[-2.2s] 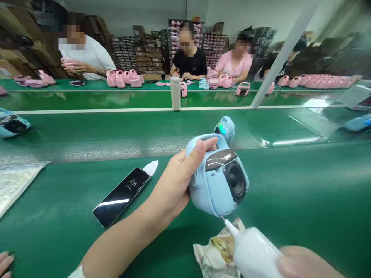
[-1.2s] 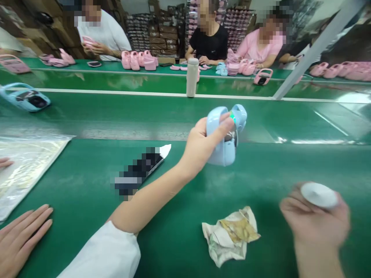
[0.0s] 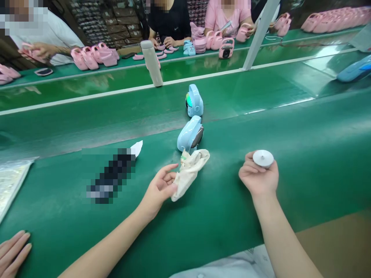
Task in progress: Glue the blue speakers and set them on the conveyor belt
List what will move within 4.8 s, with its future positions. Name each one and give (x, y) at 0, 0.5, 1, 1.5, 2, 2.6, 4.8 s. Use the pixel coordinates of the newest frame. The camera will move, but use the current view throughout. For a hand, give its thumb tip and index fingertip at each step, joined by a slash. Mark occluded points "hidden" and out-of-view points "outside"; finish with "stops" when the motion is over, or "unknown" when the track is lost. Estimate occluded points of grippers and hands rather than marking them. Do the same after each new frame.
white glue tube: (263, 159) (268, 164) (264, 163) (260, 162) (256, 162) (249, 162) hidden
stained rag: (190, 173) (199, 188) stops
black smartphone: (113, 176) (113, 176) (118, 177) (123, 165) (122, 172) stops
left hand: (179, 186)/(179, 168) (191, 220)/(192, 184) (124, 179)/(112, 161) (129, 163)/(111, 148) (178, 185)/(181, 167) (170, 176)/(165, 157) (181, 243)/(178, 234)
right hand: (269, 153)/(259, 154) (265, 166)/(262, 160) unknown

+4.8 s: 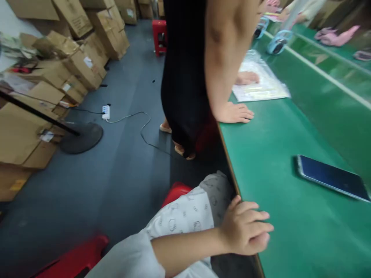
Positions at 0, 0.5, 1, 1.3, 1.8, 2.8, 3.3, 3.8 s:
left hand: (266, 234)/(270, 229) (269, 264)/(275, 241) (258, 218)/(268, 221) outside unknown

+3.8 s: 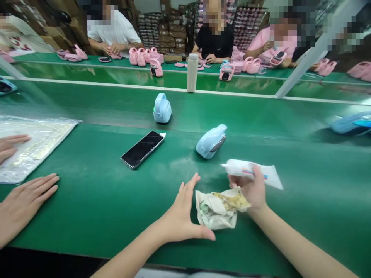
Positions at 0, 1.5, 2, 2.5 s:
light blue speaker with rainbow light: (162, 109) (162, 109) (155, 129) (155, 166)
left hand: (213, 238)/(194, 174) (139, 96)/(150, 96) (148, 122)/(149, 121) (148, 177)/(155, 156)

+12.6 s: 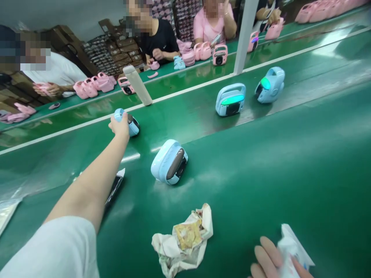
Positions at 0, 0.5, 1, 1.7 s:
light blue speaker: (170, 162) (171, 161) (149, 210) outside
left hand: (126, 113)/(121, 114) (174, 173)/(173, 157) (114, 190)/(144, 187) (35, 263)/outside

